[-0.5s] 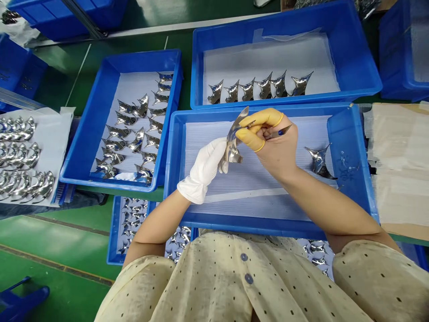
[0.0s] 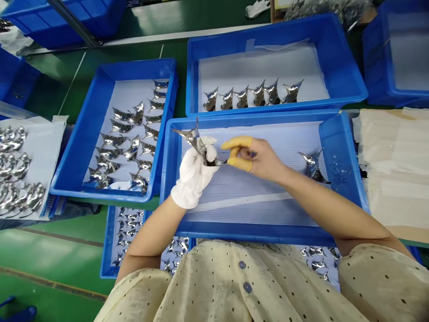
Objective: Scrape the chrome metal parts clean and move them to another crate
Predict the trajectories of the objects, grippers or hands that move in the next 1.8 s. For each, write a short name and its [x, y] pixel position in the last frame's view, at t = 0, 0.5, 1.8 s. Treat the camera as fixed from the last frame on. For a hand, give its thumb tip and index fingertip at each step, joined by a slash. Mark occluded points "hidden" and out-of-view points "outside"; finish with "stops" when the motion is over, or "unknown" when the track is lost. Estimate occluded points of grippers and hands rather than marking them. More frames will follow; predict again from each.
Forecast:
curved chrome metal part: [200, 146] [272, 59] [325, 92]
thin metal scraper tool: [247, 156] [304, 90] [287, 158]
curved chrome metal part: [313, 166] [313, 166] [267, 164]
left hand: [207, 140]/[211, 143] [206, 135]/[213, 130] [249, 171]/[247, 154]
right hand: [225, 160]/[221, 150] [279, 98]/[280, 97] [264, 165]/[259, 162]

